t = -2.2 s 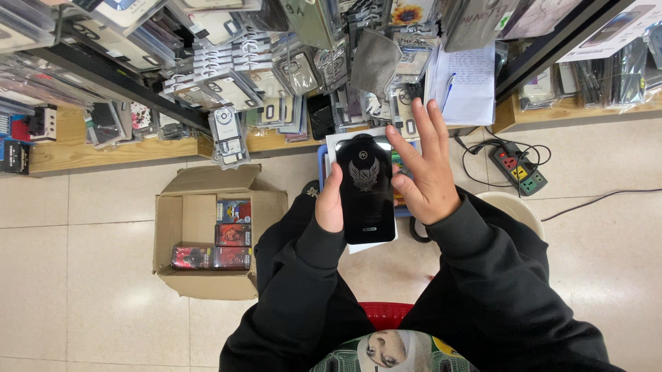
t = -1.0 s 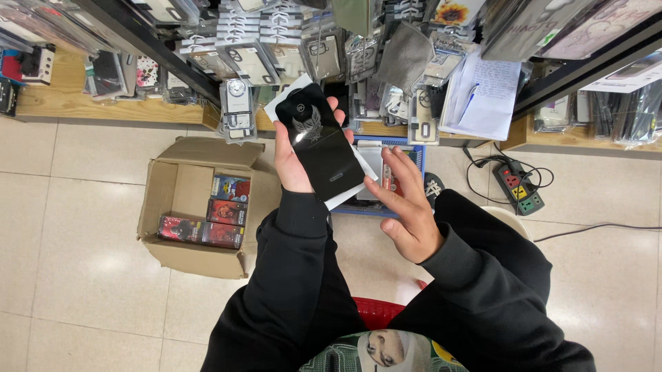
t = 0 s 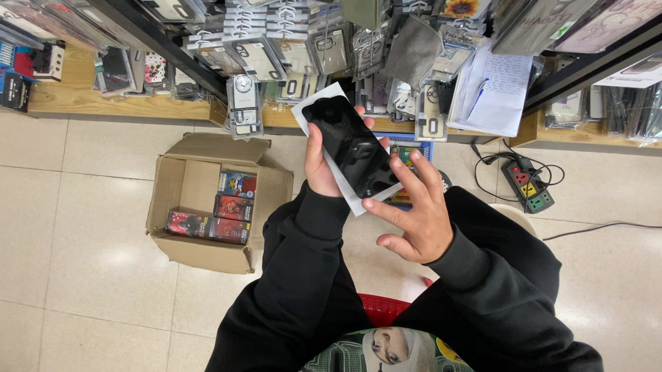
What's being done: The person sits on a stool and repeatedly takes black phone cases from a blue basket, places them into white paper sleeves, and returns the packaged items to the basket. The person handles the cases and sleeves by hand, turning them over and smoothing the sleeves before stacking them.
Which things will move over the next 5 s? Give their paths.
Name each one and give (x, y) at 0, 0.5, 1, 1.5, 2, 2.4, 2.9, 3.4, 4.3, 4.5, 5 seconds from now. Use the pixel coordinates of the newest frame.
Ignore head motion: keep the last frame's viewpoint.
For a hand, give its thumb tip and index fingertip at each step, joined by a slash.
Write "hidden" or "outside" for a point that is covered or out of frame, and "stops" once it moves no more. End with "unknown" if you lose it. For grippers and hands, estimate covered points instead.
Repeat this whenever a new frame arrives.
black screen protector with wing logo: (350, 147) (335, 147) (351, 145) (355, 151) (339, 147) (354, 148) (344, 149) (349, 152) (406, 185) (371, 162) (415, 199)
white paper sleeve: (339, 160) (340, 152) (343, 155) (349, 158) (340, 153) (341, 162) (345, 155) (346, 156) (399, 184) (360, 160) (395, 194)
left hand: (314, 130)/(357, 113) (294, 132)/(342, 113) (308, 134)/(357, 116) (316, 132)/(365, 119) (295, 128)/(348, 114) (314, 128)/(358, 115) (302, 128)/(353, 114) (306, 126)/(356, 115) (428, 203)/(420, 142) (376, 140)/(358, 107) (419, 188)/(419, 131)
right hand: (378, 250)/(364, 207) (399, 229)/(393, 178) (378, 241)/(374, 196) (383, 243)/(372, 205) (397, 231)/(389, 186) (380, 247)/(369, 206) (397, 241)/(381, 205) (386, 250)/(373, 212) (456, 190)/(437, 144) (405, 238)/(384, 194) (431, 209)/(402, 172)

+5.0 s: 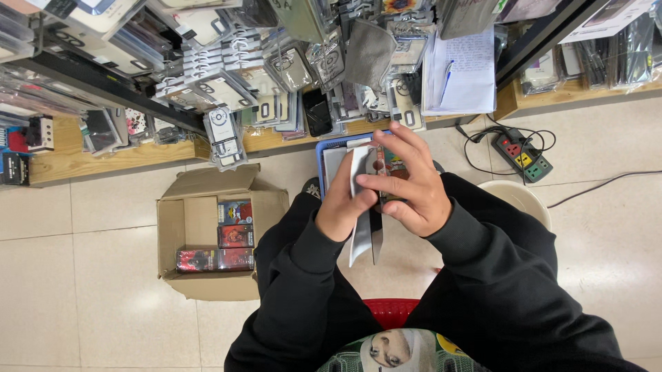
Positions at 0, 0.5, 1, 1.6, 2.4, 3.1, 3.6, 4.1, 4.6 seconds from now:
black screen protector with wing logo: (376, 207) (383, 184) (416, 184) (413, 185) (415, 170) (397, 163) (333, 164) (361, 181) (356, 167)
white paper sleeve: (359, 205) (370, 184) (339, 179) (356, 178) (356, 176) (382, 168) (324, 196) (338, 204) (341, 198)
left hand: (376, 196)/(372, 138) (407, 212)/(361, 141) (355, 178)/(323, 135) (377, 177)/(348, 138) (369, 175)/(355, 146) (408, 197)/(376, 140) (309, 180)/(347, 149) (328, 182)/(383, 165) (329, 165)/(373, 147)
right hand: (388, 216)/(357, 184) (381, 198)/(381, 133) (463, 135)/(403, 113) (458, 139)/(405, 119) (464, 118)/(412, 100) (412, 150)/(407, 103) (416, 153)/(389, 124) (425, 157)/(395, 131) (414, 150)/(388, 125)

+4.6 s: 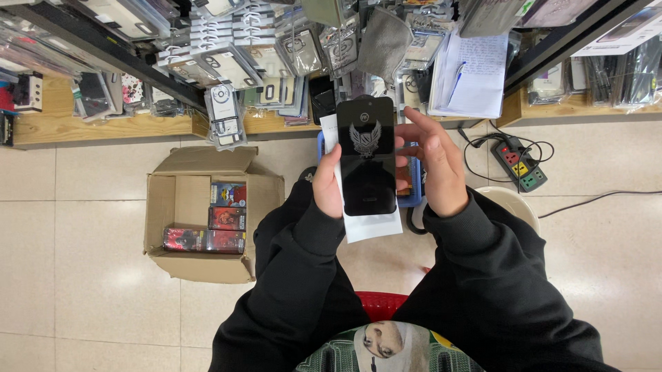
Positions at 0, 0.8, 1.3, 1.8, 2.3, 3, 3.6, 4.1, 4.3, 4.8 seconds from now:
black screen protector with wing logo: (368, 156) (451, 162) (432, 166) (468, 127) (452, 127) (446, 126) (402, 136) hidden hidden hidden
white paper sleeve: (350, 186) (380, 159) (389, 173) (388, 173) (370, 168) (372, 165) (370, 165) (367, 180) (372, 186) (376, 191)
left hand: (341, 152)/(387, 137) (378, 162)/(370, 178) (395, 177)/(395, 159) (389, 167)/(388, 166) (383, 168)/(385, 160) (381, 165)/(382, 159) (384, 163)/(386, 159) (372, 156)/(371, 152) (377, 160)/(375, 155) (384, 161)/(382, 151)
right hand: (434, 143)/(406, 116) (481, 148)/(485, 80) (449, 151)/(464, 86) (514, 108)/(522, 76) (499, 106)/(497, 78) (489, 105)/(501, 83) (412, 137)/(432, 93) (380, 169)/(380, 139) (382, 170)/(383, 148) (389, 172)/(394, 152)

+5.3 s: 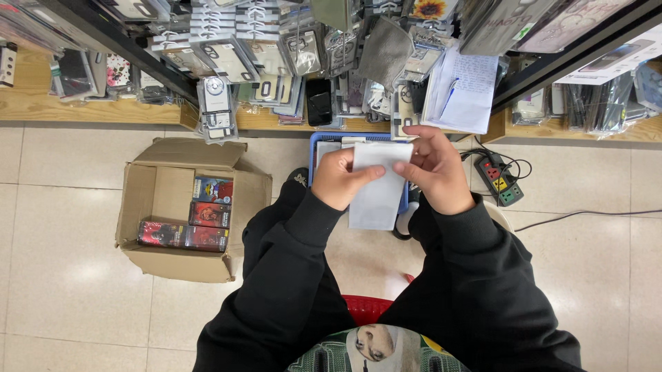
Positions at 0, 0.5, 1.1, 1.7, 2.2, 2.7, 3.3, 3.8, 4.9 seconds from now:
white paper sleeve: (378, 186) (347, 161) (399, 190) (398, 197) (382, 167) (348, 150) (369, 130) (355, 171) (328, 181)
left hand: (392, 172)/(380, 171) (291, 115)/(301, 98) (405, 192)/(389, 199) (404, 197)/(389, 201) (393, 174)/(383, 172) (328, 117)/(336, 132) (301, 112)/(300, 111) (419, 266)/(418, 251) (293, 220)/(284, 221)
right hand: (395, 171)/(407, 138) (346, 215)/(343, 224) (444, 143)/(426, 167) (417, 151)/(426, 162) (417, 138)/(413, 146) (371, 184)/(366, 184) (379, 165)/(376, 166) (359, 192)/(362, 192) (356, 185)/(332, 181)

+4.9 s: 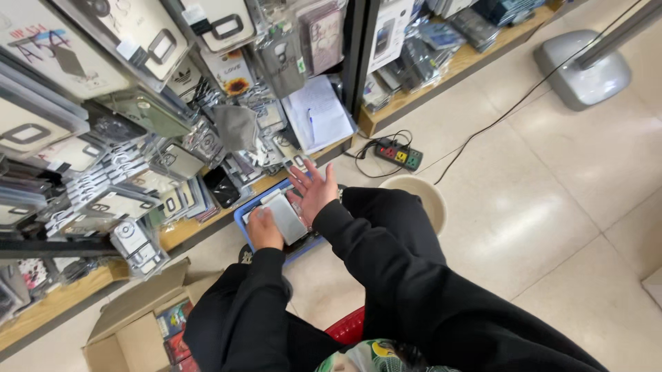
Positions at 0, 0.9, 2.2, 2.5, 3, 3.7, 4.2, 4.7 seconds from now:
white paper sleeve: hidden (270, 150) (241, 157) (224, 117) (279, 219) (281, 232) (281, 228) (280, 233)
black screen protector with wing logo: hidden hidden hidden hidden hidden (265, 143) (259, 132) (260, 126)
left hand: (269, 211)/(259, 211) (291, 172)/(261, 161) (245, 166)/(248, 173) (237, 153)/(237, 153) (249, 270)/(257, 241) (241, 231)/(333, 211) (205, 221)/(334, 207) (232, 223)/(323, 209)
right hand: (333, 168)/(306, 165) (417, 332)/(449, 299) (406, 309)/(430, 278) (366, 287)/(384, 251) (310, 256)/(310, 263) (309, 247)/(307, 251) (314, 255)/(309, 253) (331, 251)/(328, 249)

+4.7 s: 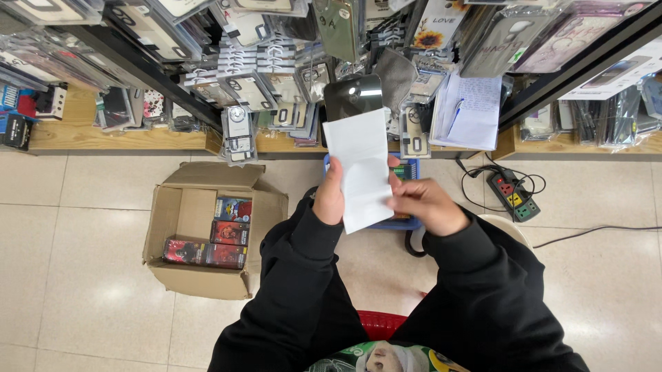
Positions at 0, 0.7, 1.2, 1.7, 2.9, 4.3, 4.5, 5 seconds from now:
white paper sleeve: (361, 168) (429, 237) (406, 237) (376, 204) (360, 190) (384, 168) (387, 166) (330, 138)
black screen protector with wing logo: (354, 100) (475, 159) (422, 188) (395, 191) (379, 185) (391, 203) (394, 201) (356, 162)
left hand: (331, 157)/(391, 156) (423, 217)/(463, 226) (394, 180)/(452, 213) (370, 175)/(419, 173) (347, 162)/(388, 162) (351, 168)/(390, 164) (351, 166)/(396, 162) (327, 147)/(382, 151)
right hand: (390, 206)/(387, 206) (541, 135)/(488, 99) (471, 145)/(424, 126) (434, 180)/(425, 133) (385, 221)/(368, 180) (412, 201)/(400, 156) (417, 192)/(416, 143) (353, 252)/(332, 217)

